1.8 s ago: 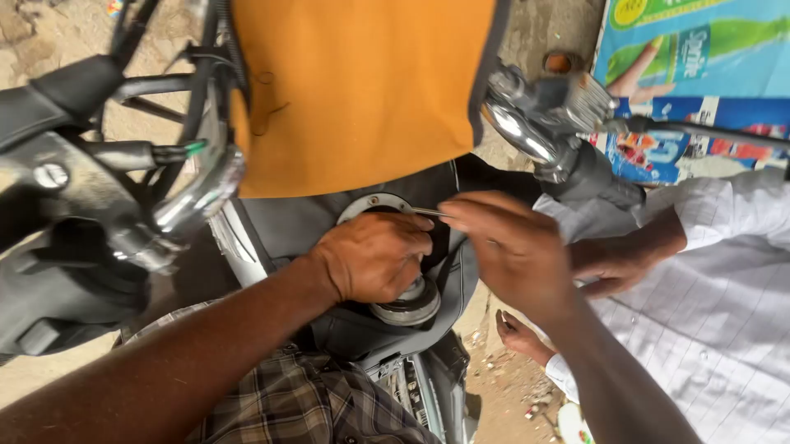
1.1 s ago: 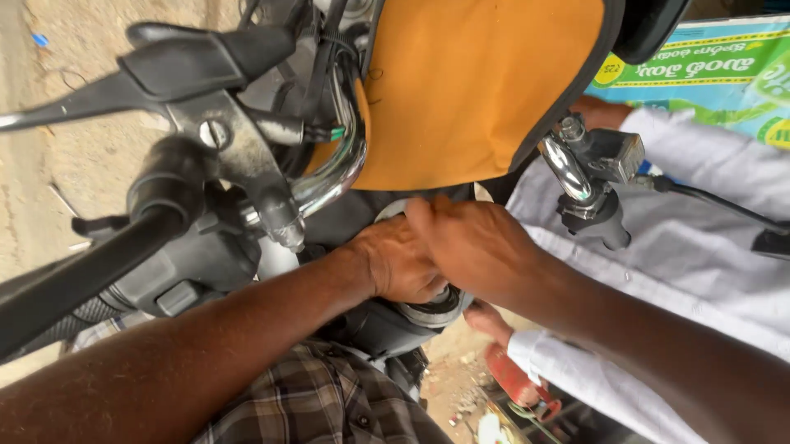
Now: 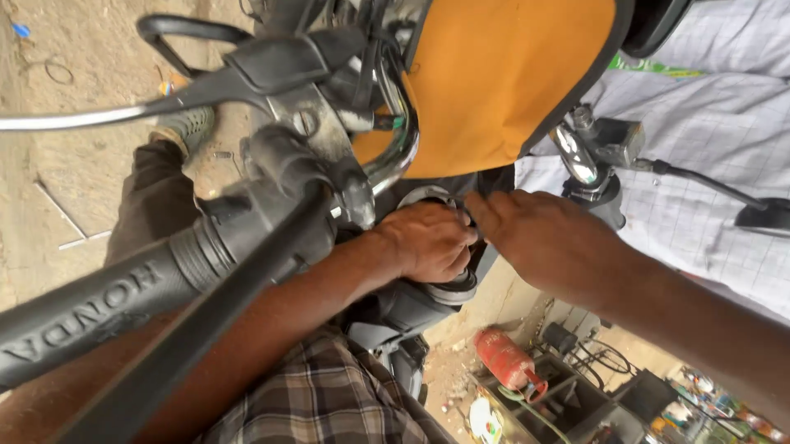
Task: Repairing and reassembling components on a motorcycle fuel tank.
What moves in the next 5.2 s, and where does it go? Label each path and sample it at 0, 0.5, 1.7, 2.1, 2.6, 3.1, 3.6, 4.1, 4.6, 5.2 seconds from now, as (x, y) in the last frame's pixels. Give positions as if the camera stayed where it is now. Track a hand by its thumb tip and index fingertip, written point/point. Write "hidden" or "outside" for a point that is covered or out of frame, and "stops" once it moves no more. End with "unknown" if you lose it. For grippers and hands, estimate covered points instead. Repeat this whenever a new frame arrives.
metal Allen key: (465, 216) (454, 208) (455, 219) (476, 190) (447, 202) (478, 194) (469, 216) (464, 217) (458, 207) (656, 312)
left hand: (466, 254)/(453, 248) (463, 259)/(439, 260) (458, 255)/(453, 244) (460, 257)/(452, 251) (465, 252)/(464, 240) (468, 241)/(469, 227) (467, 251)/(453, 249) (462, 256)/(443, 255) (460, 253)/(448, 250) (471, 215)/(488, 218)
right hand: (509, 234)/(479, 194) (496, 238)/(460, 201) (493, 231)/(491, 220) (464, 209)/(496, 177) (452, 195)/(459, 206) (474, 210)/(470, 207) (466, 191)/(466, 226) (464, 231)/(496, 215) (473, 210)/(492, 208) (637, 330)/(630, 342)

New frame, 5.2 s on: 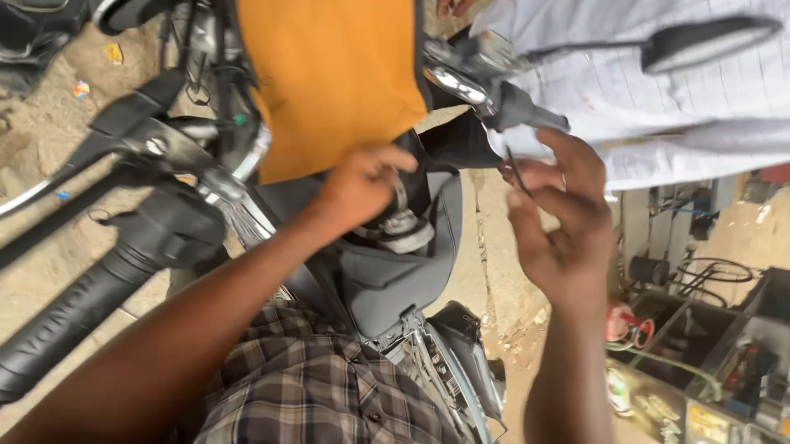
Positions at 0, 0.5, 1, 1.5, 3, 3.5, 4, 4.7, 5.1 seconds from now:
metal Allen key: (516, 173) (560, 268) (585, 270) (569, 276) (360, 255) (343, 280) (350, 301) (394, 221) (353, 198)
black fuel tank cover: (385, 274) (385, 274) (385, 274) (385, 274) (422, 259) (415, 271) (415, 265) (399, 273) (398, 277)
left hand: (395, 172)/(411, 169) (445, 150)/(457, 150) (535, 193)/(546, 186) (508, 198)/(509, 192) (318, 210)/(252, 170) (309, 207)/(260, 166) (334, 258)/(359, 238) (333, 263)/(356, 243) (333, 262)/(351, 240)
right hand: (505, 194)/(512, 209) (568, 266)/(577, 258) (588, 280)/(590, 261) (563, 303)/(566, 292) (339, 311)/(348, 262) (336, 324)/(338, 284) (355, 332)/(350, 304) (401, 226)/(395, 216) (376, 208)/(356, 195)

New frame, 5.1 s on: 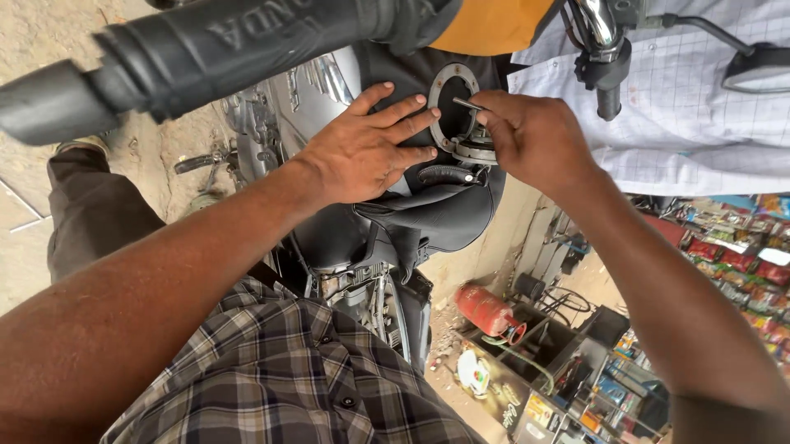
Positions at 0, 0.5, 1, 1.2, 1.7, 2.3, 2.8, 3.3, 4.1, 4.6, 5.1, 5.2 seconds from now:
metal Allen key: (468, 105) (490, 82) (513, 57) (488, 16) hidden hidden hidden hidden hidden hidden hidden hidden
round silver fuel cap: (475, 149) (464, 150) (480, 134) (471, 119) (457, 114) (473, 116) (473, 116) (470, 112) (473, 114) (473, 111) stops
key with dark fob: (448, 176) (448, 176) (448, 176) (448, 176) (448, 176) (484, 143) (493, 135) (484, 125) (608, 198) (602, 167) (589, 104) (589, 104)
right hand: (488, 123)/(473, 102) (485, 144)/(474, 141) (521, 69)/(514, 82) (500, 36)/(496, 47) (471, 83)/(471, 80) (490, 149)/(483, 154) (492, 150)/(492, 145) (489, 110)/(494, 123) (616, 186)/(615, 196) (575, 181)/(576, 144) (484, 152)/(484, 145) (485, 155)/(483, 146)

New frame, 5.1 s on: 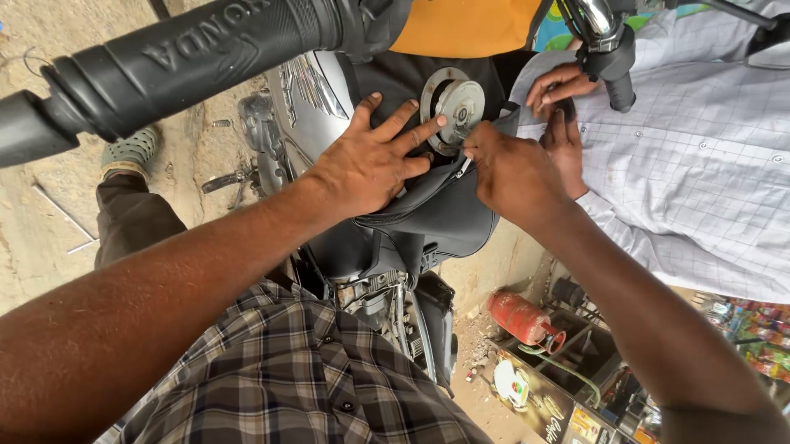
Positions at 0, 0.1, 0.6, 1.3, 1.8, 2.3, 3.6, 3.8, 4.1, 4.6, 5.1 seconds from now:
metal Allen key: hidden hidden hidden hidden (471, 138) hidden (463, 155) (479, 136) (473, 143) (478, 142) (472, 146)
black fuel tank cover: (438, 213) (439, 216) (442, 217) (444, 210) (442, 210) (438, 222) (445, 225) stops
left hand: (400, 184)/(419, 166) (402, 185)/(420, 169) (407, 195)/(421, 176) (403, 186)/(426, 162) (406, 188)/(430, 164) (405, 177)/(428, 166) (416, 183)/(442, 146) (422, 181)/(444, 142) (415, 180)/(442, 147) (416, 178)/(441, 147) (406, 179)/(442, 145)
right hand: (478, 153)/(477, 146) (479, 156)/(476, 147) (468, 157)/(469, 143) (458, 147)/(465, 145) (502, 161)/(499, 135) (482, 146)/(491, 127) (487, 155)/(488, 143) (499, 128)/(502, 144) (467, 137)/(486, 160) (457, 124)/(487, 140) (469, 143)/(484, 166)

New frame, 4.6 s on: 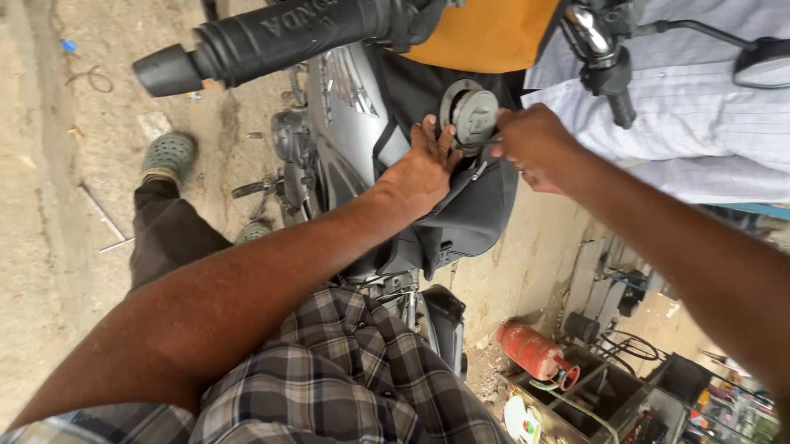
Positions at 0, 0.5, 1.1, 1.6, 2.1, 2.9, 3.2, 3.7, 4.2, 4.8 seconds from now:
round silver fuel cap: (475, 117) (475, 117) (475, 117) (475, 117) (475, 117) (475, 117) (475, 117) (485, 115) (495, 113) (476, 105)
black fuel tank cover: (463, 216) (462, 216) (462, 220) (445, 203) (469, 190) (483, 192) (486, 186) (507, 193) (517, 217) (509, 201)
left hand: (434, 174)/(457, 147) (425, 174)/(458, 145) (429, 178)/(455, 156) (444, 129)/(435, 51) (429, 129)/(454, 54) (492, 131)/(505, 104) (489, 124)/(498, 101) (478, 168)/(495, 139) (479, 177)/(497, 142) (479, 154)/(491, 137)
right hand: (472, 124)/(499, 140) (483, 140)/(496, 164) (484, 155)/(512, 137) (438, 190)/(448, 167) (444, 212)/(453, 183) (478, 196)/(502, 165) (476, 198)/(498, 171) (487, 203)/(505, 174) (550, 243)/(538, 222) (571, 226)/(577, 217)

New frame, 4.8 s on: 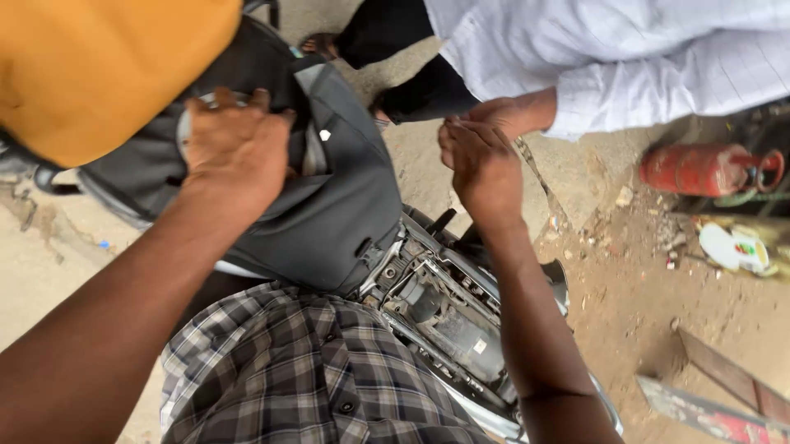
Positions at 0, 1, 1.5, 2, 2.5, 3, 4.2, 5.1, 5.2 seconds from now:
metal Allen key: hidden hidden hidden hidden (206, 151) (215, 115) (268, 159) hidden hidden
round silver fuel cap: (210, 126) (217, 137) (220, 133) (223, 131) (240, 122) stops
black fuel tank cover: (315, 203) (300, 228) (300, 228) (300, 228) (287, 236) (293, 261) (263, 77) stops
left hand: (272, 162)/(280, 124) (263, 174)/(260, 137) (271, 172)/(263, 82) (284, 143)/(261, 47) (243, 176)/(229, 179) (251, 125)/(232, 132) (281, 175)/(227, 88) (263, 148)/(225, 81) (263, 148)/(219, 79)
right hand: (455, 138)/(452, 122) (292, 143)/(283, 140) (298, 124)/(308, 117) (300, 140)/(302, 127) (303, 190)/(283, 182) (307, 222)/(290, 209) (316, 149)/(309, 134) (321, 168)/(324, 159) (321, 161)/(326, 156)

